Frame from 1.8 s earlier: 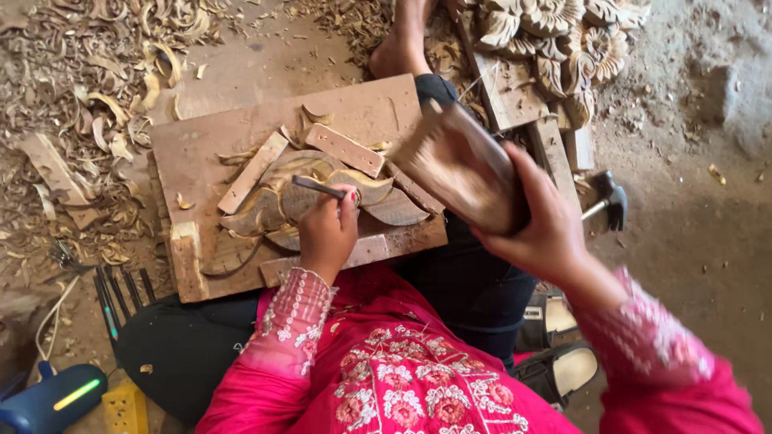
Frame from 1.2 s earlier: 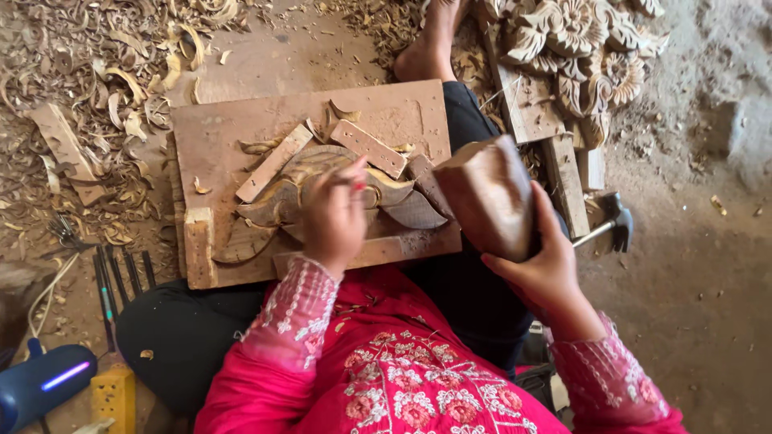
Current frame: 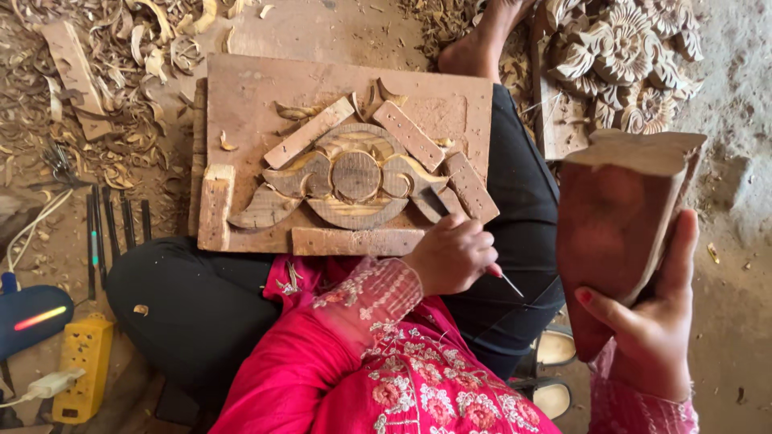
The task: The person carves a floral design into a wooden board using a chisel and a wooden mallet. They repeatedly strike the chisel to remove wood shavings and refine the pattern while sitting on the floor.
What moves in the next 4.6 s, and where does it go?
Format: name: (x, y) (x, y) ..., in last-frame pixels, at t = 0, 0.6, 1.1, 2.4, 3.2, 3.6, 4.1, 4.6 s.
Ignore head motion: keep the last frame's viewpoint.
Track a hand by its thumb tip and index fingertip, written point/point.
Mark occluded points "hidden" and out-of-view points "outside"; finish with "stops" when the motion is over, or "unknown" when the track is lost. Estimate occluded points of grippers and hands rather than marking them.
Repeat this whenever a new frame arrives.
wooden mallet: (621, 229) (664, 233) (584, 216) (557, 241) (548, 229) (600, 191) (515, 162) (534, 173)
narrow metal chisel: (480, 251) (491, 204) (459, 193) (384, 224) (365, 178) (395, 183) (359, 186) (346, 187)
left hand: (499, 257)/(486, 256) (505, 205)/(492, 212) (490, 193)/(482, 203) (418, 247)/(407, 225) (396, 183)/(388, 176) (415, 191)/(403, 189) (379, 189)/(382, 186) (370, 188)/(368, 183)
right hand: (582, 298)/(684, 209) (604, 310)/(739, 222) (574, 311)/(672, 218) (532, 293)/(604, 225) (524, 291)/(592, 223) (563, 289)/(687, 195) (512, 228)/(584, 147) (518, 241)/(598, 167)

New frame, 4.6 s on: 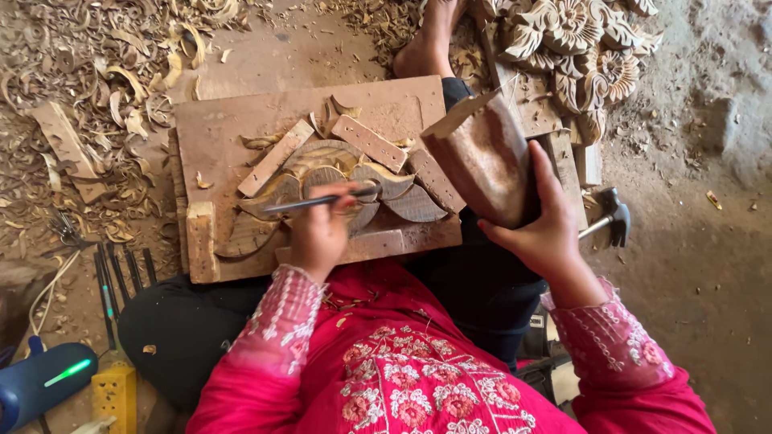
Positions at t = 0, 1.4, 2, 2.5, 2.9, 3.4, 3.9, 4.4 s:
wooden mallet: (485, 159) (477, 210) (473, 214) (485, 220) (470, 209) (474, 213) (465, 197) (470, 197)
narrow metal chisel: (320, 200) (156, 297) hidden hidden hidden hidden hidden hidden
wide dark metal chisel: (150, 266) (150, 266) (150, 266) (150, 266) (152, 306) outside (304, 131) (408, 105)
left hand: (342, 198)/(339, 193) (166, 299)/(161, 298) (185, 302)/(182, 303) (188, 313)/(194, 308) (181, 304)/(183, 302) (70, 306)/(54, 305) (341, 164)/(334, 154) (406, 158)/(397, 143)
right hand: (484, 223)/(537, 144) (470, 252)/(491, 191) (465, 257)/(486, 191) (478, 261)/(511, 198) (472, 255)/(509, 195) (473, 257)/(513, 197) (461, 258)/(505, 185) (468, 257)/(506, 185)

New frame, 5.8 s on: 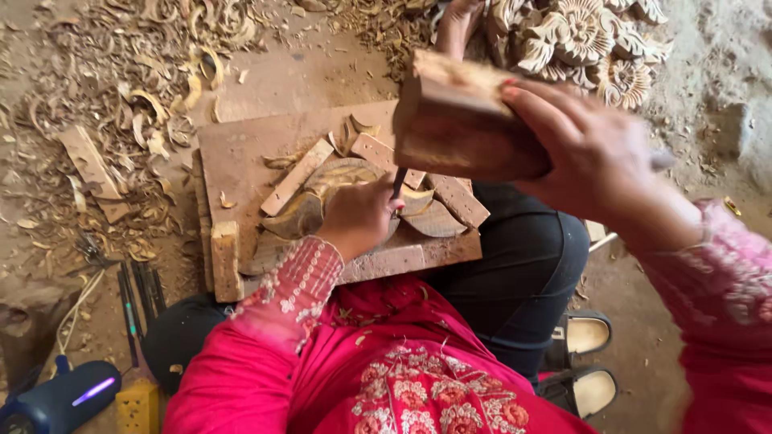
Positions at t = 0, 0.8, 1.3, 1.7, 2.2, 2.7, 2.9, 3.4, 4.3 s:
wooden mallet: (476, 121) (612, 231) (630, 242) (633, 240) (630, 244) (684, 237) (579, 198) (605, 162) (594, 248)
wide dark metal chisel: (398, 183) (421, 266) (448, 190) (442, 188) (433, 191) (430, 190) (424, 192) (417, 202) (453, 222)
left hand: (403, 195)/(397, 181) (423, 253)/(429, 243) (481, 179)/(471, 187) (468, 177)/(463, 190) (460, 179)/(456, 194) (456, 181)/(454, 196) (447, 184)/(448, 198) (442, 192)/(444, 204) (492, 222)/(480, 226)
right hand: (502, 158)/(550, 75) (591, 274)/(662, 223) (599, 281)/(675, 236) (599, 280)/(673, 238) (598, 281)/(674, 240) (608, 285)/(678, 203) (571, 280)/(631, 180) (588, 297)/(653, 163) (579, 294)/(635, 206)

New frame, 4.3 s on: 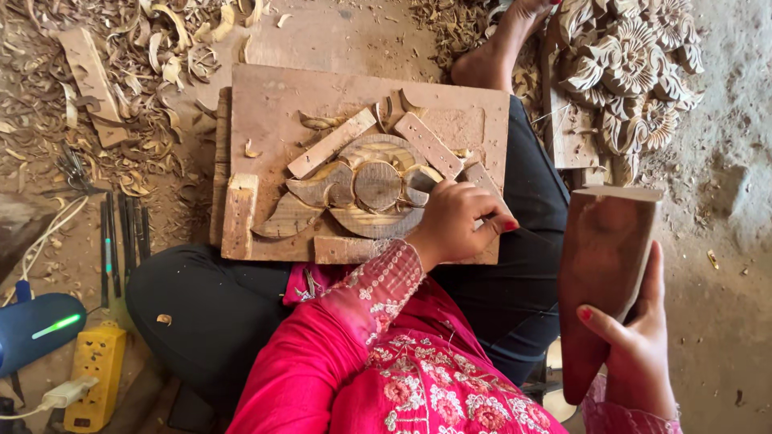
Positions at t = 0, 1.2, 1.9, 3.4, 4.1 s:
wooden mallet: (606, 271) (620, 279) (590, 246) (519, 211) (524, 223)
wide dark metal chisel: (489, 219) (481, 211) (464, 206) (498, 217) (498, 201)
left hand: (517, 228)/(501, 229) (509, 219)/(486, 220) (499, 206)/(486, 208) (522, 233)/(507, 223) (529, 212)/(506, 212)
right hand: (585, 313)/(650, 240) (585, 335)/(656, 247) (566, 302)/(635, 231) (492, 261)/(559, 216) (495, 267)/(562, 223)

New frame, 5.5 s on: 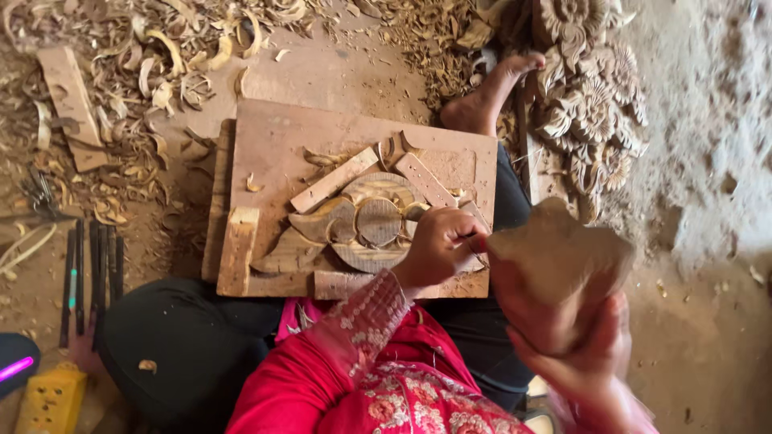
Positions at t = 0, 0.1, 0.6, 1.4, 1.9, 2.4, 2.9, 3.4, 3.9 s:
wooden mallet: (557, 275) (586, 270) (690, 324) (546, 293) (561, 292) (540, 291) (657, 326) (488, 260) (470, 256)
wide dark metal chisel: (456, 233) (459, 234) (461, 230) (447, 274) (448, 264) (456, 227) (474, 225) (469, 223) (358, 146)
left hand: (496, 238)/(479, 239) (496, 238)/(479, 239) (483, 238)/(469, 240) (471, 289)/(449, 289) (468, 273)/(450, 277) (489, 230)/(484, 243) (482, 213)/(475, 237) (442, 217)/(450, 212) (383, 166)/(377, 158)
right hand: (584, 346)/(615, 292) (545, 334)/(583, 285) (527, 338)/(599, 249) (524, 339)/(591, 281) (535, 349)/(608, 281) (517, 348)/(591, 301) (523, 331)/(613, 260) (471, 308)/(530, 246) (452, 311)/(510, 247)

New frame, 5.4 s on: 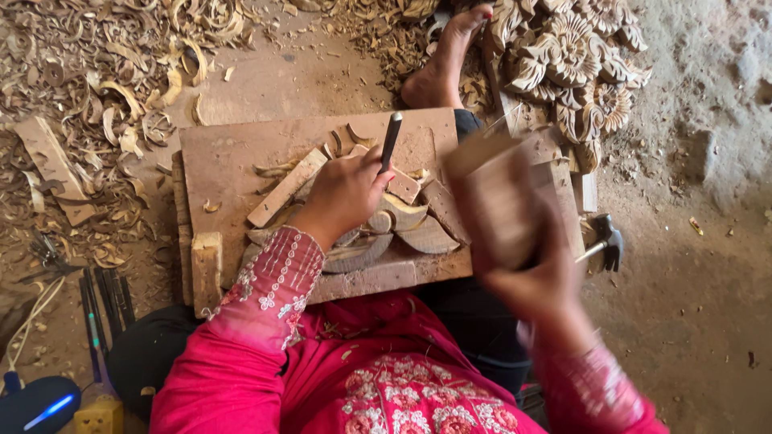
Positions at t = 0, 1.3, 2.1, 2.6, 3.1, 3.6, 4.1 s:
wooden mallet: (501, 203) (478, 202) (390, 69) (455, 135) (449, 211) stops
wide dark metal chisel: (388, 147) (331, 151) (356, 153) (374, 176) (344, 264) (311, 170) (320, 158)
left hand: (393, 173)/(385, 162) (354, 171)/(349, 167) (371, 174)/(362, 173) (376, 188)/(370, 183) (357, 214)/(353, 210) (344, 181)/(335, 176) (349, 178)/(343, 173)
right hand: (478, 262)/(527, 187) (469, 257)/(523, 187) (438, 100)/(424, 34) (456, 217)/(503, 129) (449, 267)/(489, 189) stops

